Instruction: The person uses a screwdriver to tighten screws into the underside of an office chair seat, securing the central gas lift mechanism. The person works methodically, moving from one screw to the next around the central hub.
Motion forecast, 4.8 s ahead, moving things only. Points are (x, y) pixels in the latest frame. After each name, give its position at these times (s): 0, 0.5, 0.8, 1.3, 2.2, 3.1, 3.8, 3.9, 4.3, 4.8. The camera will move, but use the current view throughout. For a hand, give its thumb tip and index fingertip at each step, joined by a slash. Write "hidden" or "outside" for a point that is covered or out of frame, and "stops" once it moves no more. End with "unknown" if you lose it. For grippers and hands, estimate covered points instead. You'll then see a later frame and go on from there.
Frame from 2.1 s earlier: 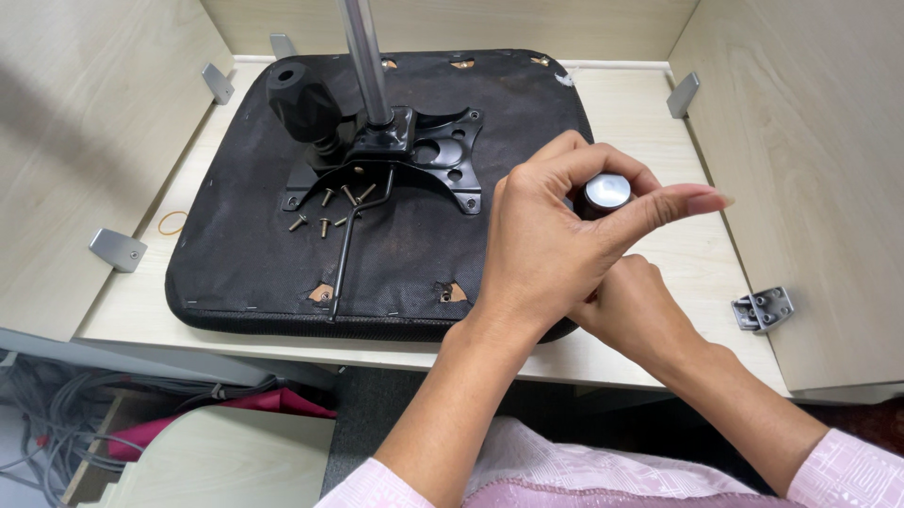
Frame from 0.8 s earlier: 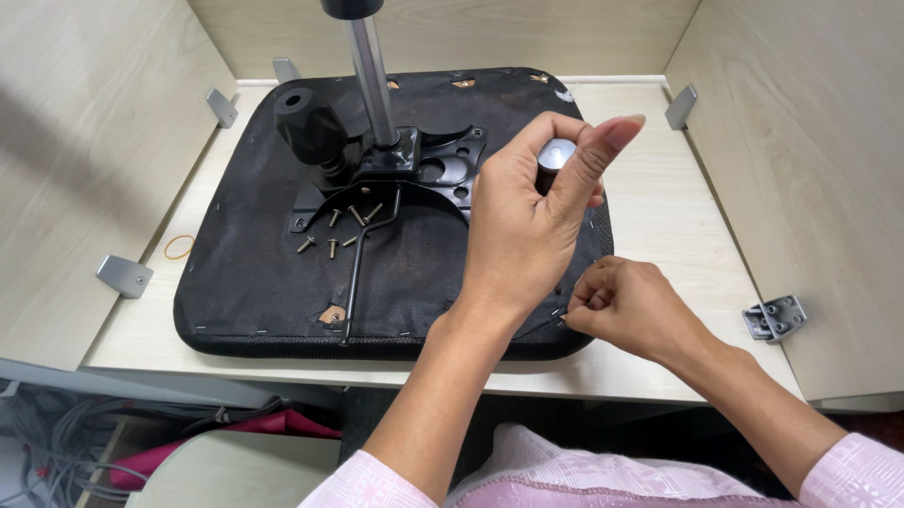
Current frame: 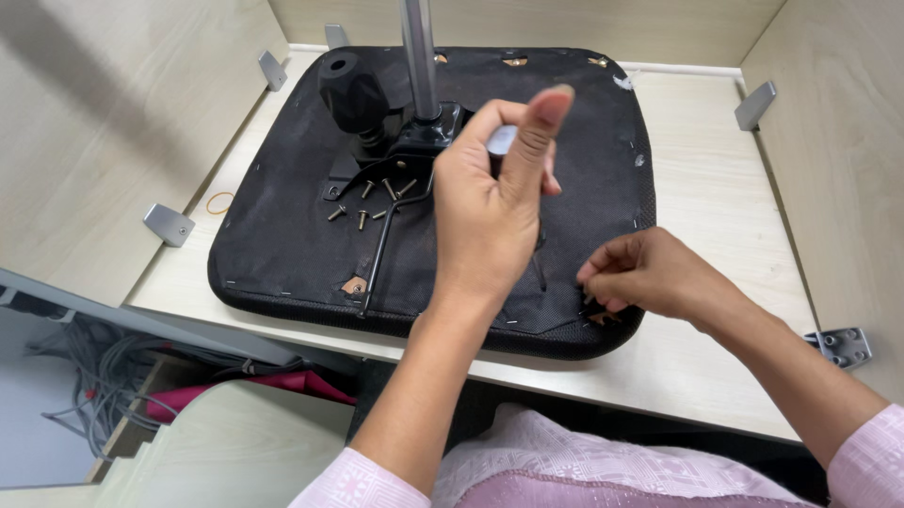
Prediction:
red and black screwdriver: (506, 161) (302, 54) (250, 14) outside outside outside outside outside outside outside
small metal screw: (588, 298) (467, 147) (397, 123) (397, 121) (384, 155) stops
left hand: (553, 119)/(562, 164) outside outside outside outside outside outside outside outside outside
right hand: (587, 287)/(588, 286) (470, 160)/(475, 151) (404, 136)/(404, 125) (403, 109)/(404, 103) outside outside outside outside outside outside

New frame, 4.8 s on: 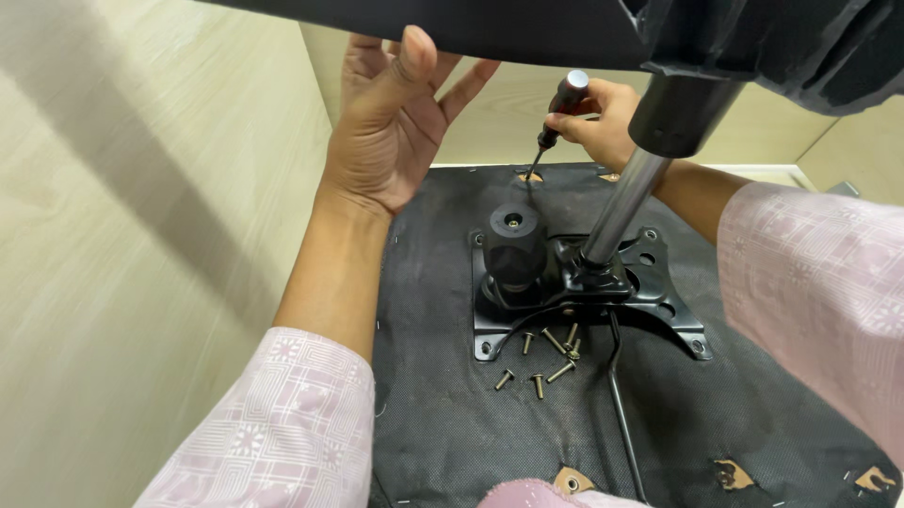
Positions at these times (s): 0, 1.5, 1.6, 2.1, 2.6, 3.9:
red and black screwdriver: (555, 124) (556, 124) (559, 126) (556, 137) (588, 94) (602, 96)
left hand: (421, 42)/outside (540, 151)/(532, 124) (555, 108)/(536, 76) (570, 95)/(575, 83) (581, 79)/(573, 77) (604, 82)/(589, 82)
right hand: (551, 119)/(554, 110) (552, 127)/(570, 106) (554, 126)/(570, 87) (554, 116)/(550, 90) (567, 95)/(565, 85) (560, 113)/(564, 115)

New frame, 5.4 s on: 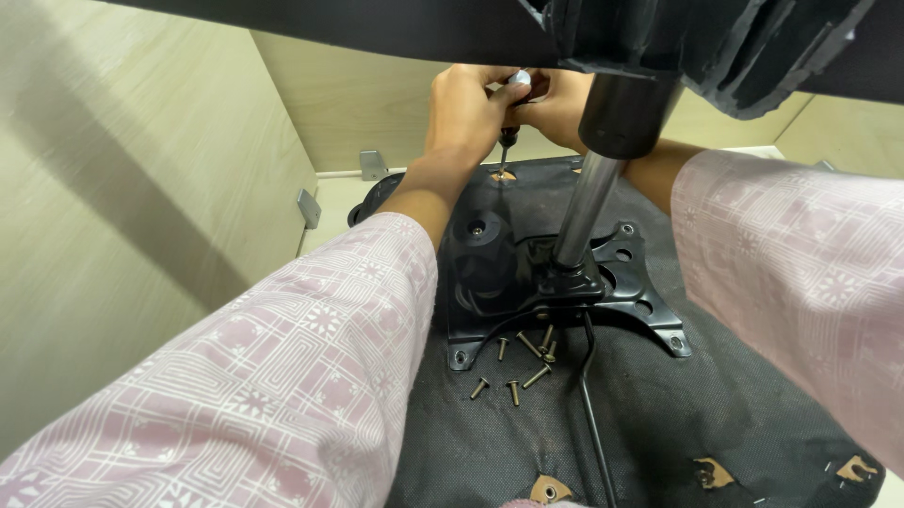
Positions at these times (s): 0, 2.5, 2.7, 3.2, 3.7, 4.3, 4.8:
red and black screwdriver: (511, 124) (486, 132) (484, 130) (485, 136) (570, 181) (483, 160) (486, 157)
black star-shaped chair base: (629, 35) (707, 26) (763, 28) (664, 24) (469, 166) (370, 105) (565, 111)
left hand: (526, 82)/(526, 65) (470, 112)/(478, 100) (476, 117)/(482, 87) (476, 128)/(479, 102) (476, 154)/(483, 128) (463, 152)/(472, 127) (482, 145)/(485, 109)
right hand: (504, 118)/(507, 87) (480, 81)/outside (541, 98)/(575, 34) (590, 94)/(628, 16) (666, 209)/(682, 174) (707, 234)/(724, 225) unknown

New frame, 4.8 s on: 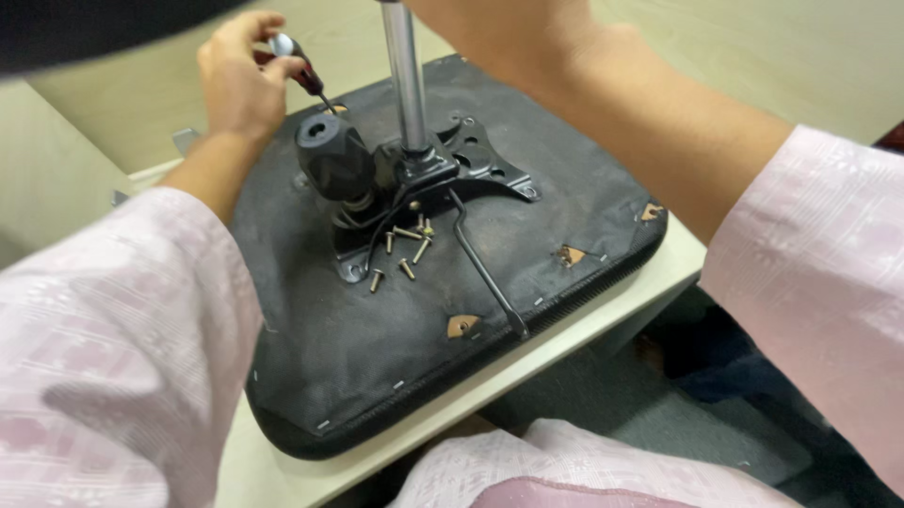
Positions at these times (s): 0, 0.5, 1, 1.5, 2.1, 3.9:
red and black screwdriver: (304, 73) (315, 51) (318, 49) (326, 49) (351, 35) (321, 48)
left hand: (294, 62)/(279, 23) (302, 23)/(294, 22) (303, 7)/(307, 31) (297, 17)/(296, 34) (315, 67)/(297, 61) (287, 25)/(281, 35)

